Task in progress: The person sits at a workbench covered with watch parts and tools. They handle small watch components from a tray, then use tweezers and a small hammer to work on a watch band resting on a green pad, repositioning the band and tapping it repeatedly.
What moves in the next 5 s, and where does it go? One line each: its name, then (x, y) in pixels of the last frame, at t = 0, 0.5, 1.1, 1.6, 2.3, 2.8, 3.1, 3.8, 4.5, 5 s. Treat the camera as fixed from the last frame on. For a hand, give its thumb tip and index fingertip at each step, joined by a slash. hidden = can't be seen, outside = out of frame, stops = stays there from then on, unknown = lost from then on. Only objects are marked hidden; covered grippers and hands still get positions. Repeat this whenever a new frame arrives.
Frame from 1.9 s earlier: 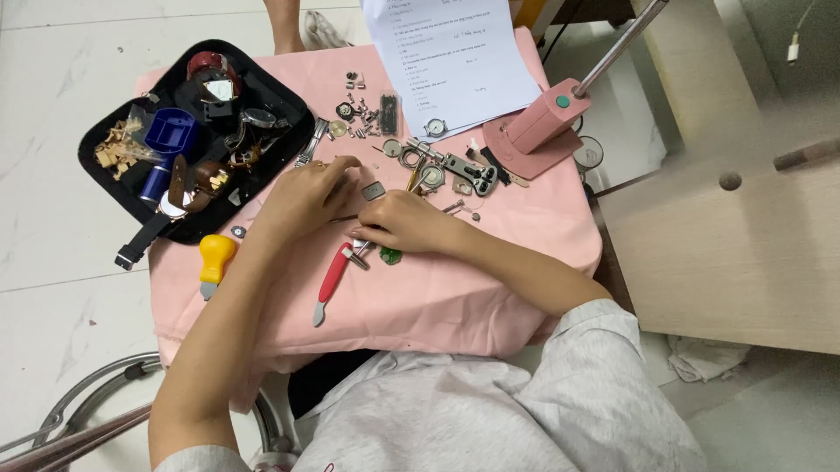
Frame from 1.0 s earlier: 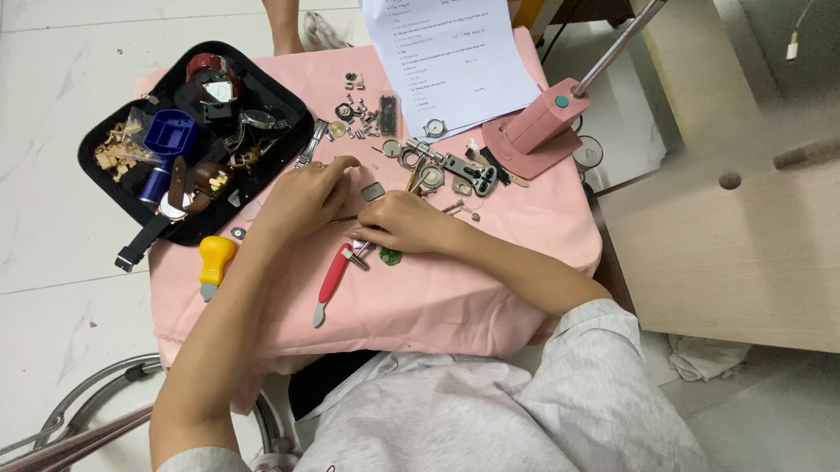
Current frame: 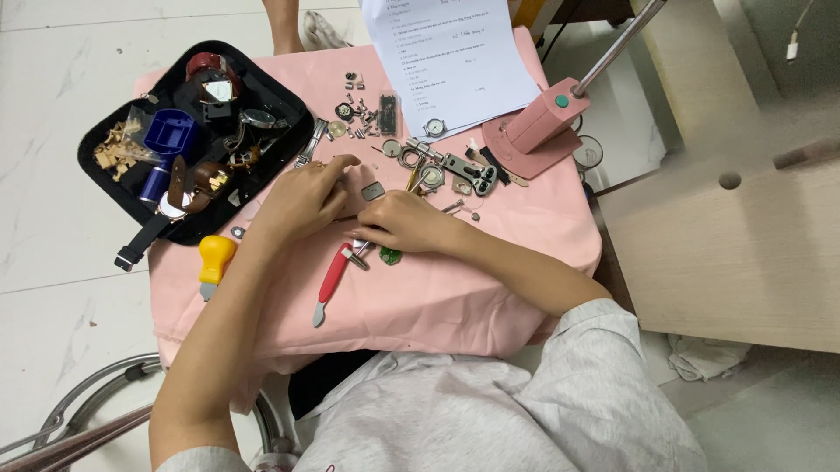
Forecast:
small clear plastic bag of pins: (350, 186) (350, 185) (348, 184) (349, 183) (335, 171) (276, 126) (268, 118) (286, 129) (254, 121) (231, 111)
left hand: (336, 192)/(353, 161) (340, 190)/(354, 162) (340, 188)/(355, 162) (339, 188)/(356, 162) (342, 169)/(349, 131) (274, 125)/(273, 104) (260, 122)/(255, 94) (284, 120)/(273, 106) (266, 122)/(228, 108) (257, 114)/(201, 88)

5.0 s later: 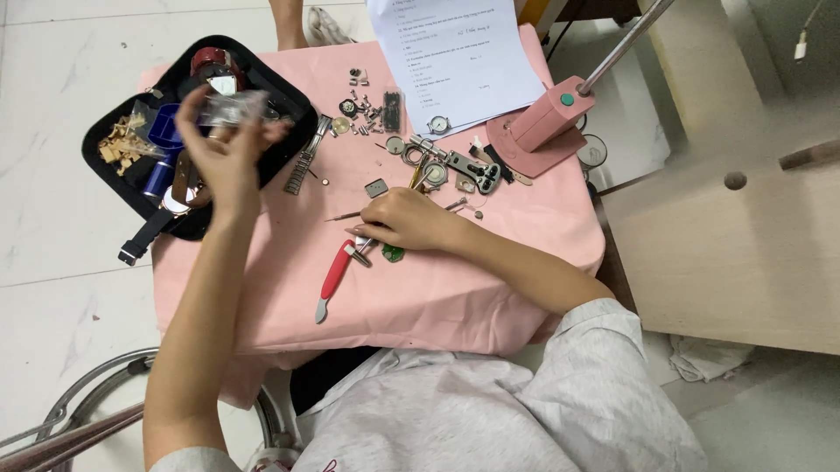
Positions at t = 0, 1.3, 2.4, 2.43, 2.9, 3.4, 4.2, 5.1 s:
small clear plastic bag of pins: (235, 109) (256, 109) (194, 104) (212, 107) (239, 118) (270, 135) (273, 138) (285, 156)
left hand: (261, 111)/(206, 85) (270, 126)/(235, 80) (238, 118)/(187, 79) (249, 122)/(206, 86) (260, 128)/(249, 107) (294, 141)/(260, 106) (286, 135)/(246, 98) (283, 131)/(292, 138)

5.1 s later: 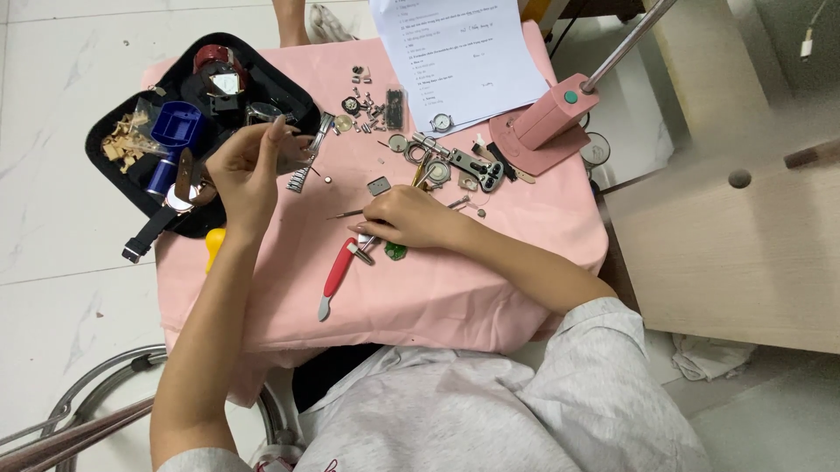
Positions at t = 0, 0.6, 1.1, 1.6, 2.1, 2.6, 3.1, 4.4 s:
small clear plastic bag of pins: (289, 149) (292, 152) (268, 140) (274, 131) (299, 141) (312, 156) (351, 178) (353, 175)
small watchmaker's hammer: (373, 237) (373, 236) (374, 236) (374, 236) (372, 236) (385, 221) (394, 207) (396, 205)
left hand: (287, 124)/(296, 132) (295, 131)/(291, 123) (286, 129)/(267, 113) (271, 116)/(276, 106) (290, 130)/(288, 97) (302, 144)/(280, 101) (343, 158)/(342, 120) (356, 177)/(352, 134)
right hand: (363, 230)/(384, 227) (364, 228)/(384, 227) (366, 227)/(384, 226) (365, 228)/(383, 226) (365, 226)/(384, 227) (360, 204)/(364, 199) (363, 184)/(362, 178) (374, 169)/(367, 176)

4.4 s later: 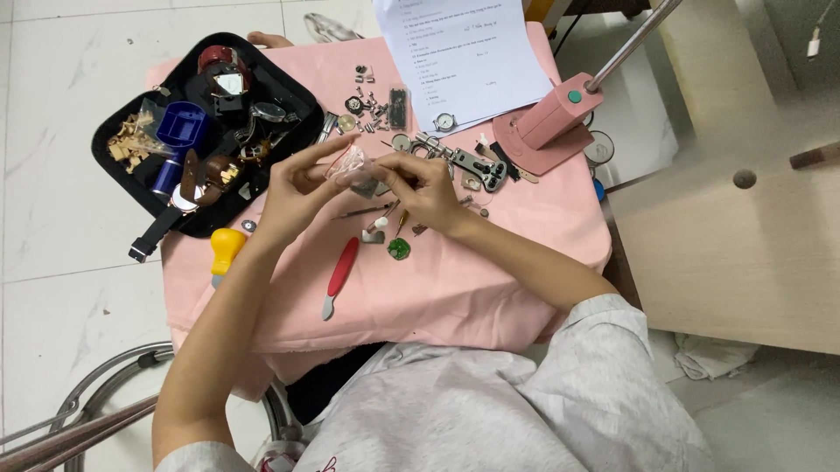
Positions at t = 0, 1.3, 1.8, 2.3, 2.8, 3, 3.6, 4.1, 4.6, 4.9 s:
small clear plastic bag of pins: (353, 172) (347, 174) (351, 182) (337, 172) (330, 165) (329, 164) (326, 163) (316, 163) (336, 165) (345, 173)
small watchmaker's hammer: (396, 202) (396, 212) (406, 206) (399, 187) (399, 183) (398, 185) (397, 176) (400, 185) (397, 194) (396, 199)
left hand: (355, 174)/(351, 131) (338, 165)/(340, 166) (342, 171)/(345, 164) (334, 170)/(335, 150) (327, 156)/(330, 149) (331, 156)/(327, 144) (329, 150)/(318, 125) (307, 144)/(291, 124) (328, 152)/(315, 128) (339, 163)/(327, 134)
right hand: (374, 166)/(367, 173) (371, 179)/(358, 166) (369, 186)/(371, 181) (377, 163)/(377, 159) (375, 157)/(379, 154) (376, 159)/(379, 158) (376, 152)/(381, 153) (378, 162)/(383, 163) (366, 185)/(366, 167) (374, 181)/(369, 172)

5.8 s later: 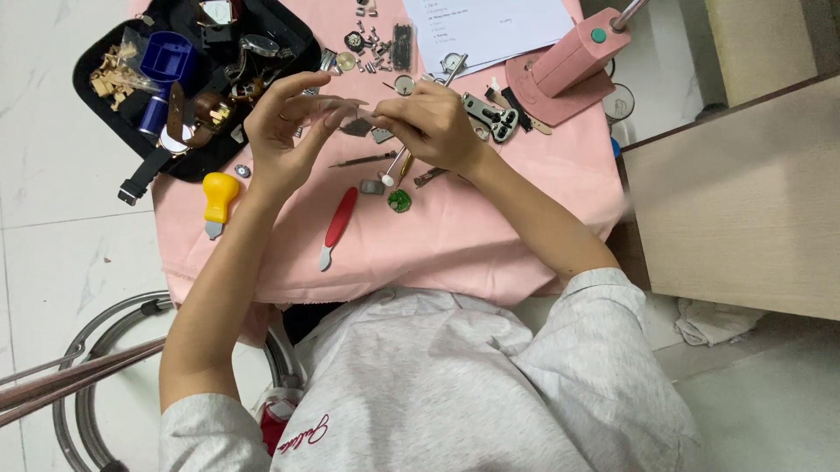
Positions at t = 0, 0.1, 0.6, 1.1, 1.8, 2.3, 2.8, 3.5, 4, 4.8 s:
small clear plastic bag of pins: (352, 119) (352, 122) (356, 128) (357, 142) (357, 141) (365, 132) (361, 136) (359, 135) (359, 133) (354, 103)
left hand: (346, 118)/(325, 76) (351, 121)/(329, 81) (352, 120)/(335, 86) (354, 120)/(342, 102) (351, 125)/(339, 91) (352, 132)/(351, 124) (355, 134)/(345, 128) (349, 126)/(340, 126) stops
right hand: (377, 119)/(378, 117) (377, 119)/(379, 119) (373, 127)/(373, 124) (372, 131)/(372, 130) (374, 121)/(373, 123) (376, 117)/(373, 117) (374, 120)/(373, 122) (370, 126)/(370, 122) (372, 121)/(365, 116) (379, 102)/(378, 97)

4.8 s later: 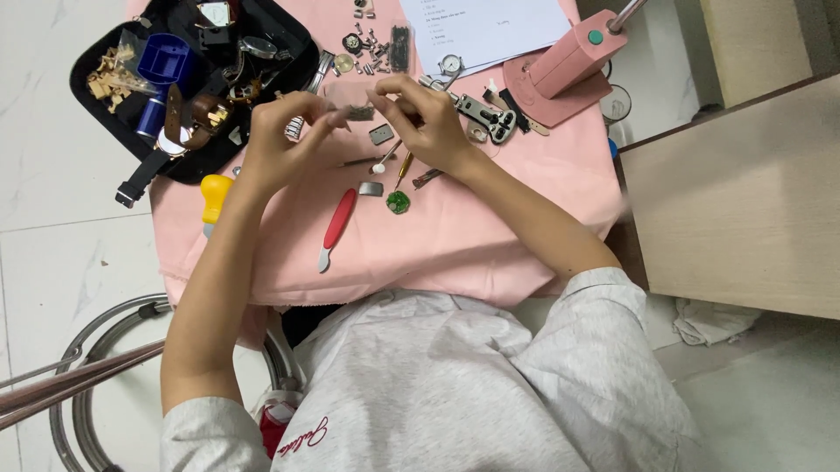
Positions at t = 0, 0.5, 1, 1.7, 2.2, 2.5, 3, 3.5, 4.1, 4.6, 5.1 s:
small clear plastic bag of pins: (350, 104) (344, 94) (343, 101) (349, 100) (347, 114) (347, 118) (341, 125) (350, 127) stops
small watchmaker's hammer: (403, 139) (400, 149) (400, 148) (398, 148) (398, 149) (398, 148) (394, 145) (392, 155) (419, 193) (427, 183) (427, 184)
left hand: (344, 120)/(339, 120) (339, 112)/(343, 113) (356, 135)/(350, 131) (340, 112)/(352, 137) (327, 104)/(326, 148) (321, 100)/(320, 147) (322, 99)/(328, 124) (351, 168)/(350, 130) (369, 205)/(366, 185) (367, 208)/(374, 180) (367, 210)/(374, 180)
right hand: (376, 103)/(375, 97) (374, 116)/(371, 104) (377, 111)/(374, 105) (371, 117)/(370, 114) (368, 116)/(378, 127) (366, 116)/(373, 128) (365, 117)/(363, 113) (381, 144)/(372, 129) (440, 181)/(444, 191) (450, 166)/(460, 197) (448, 167)/(460, 196)

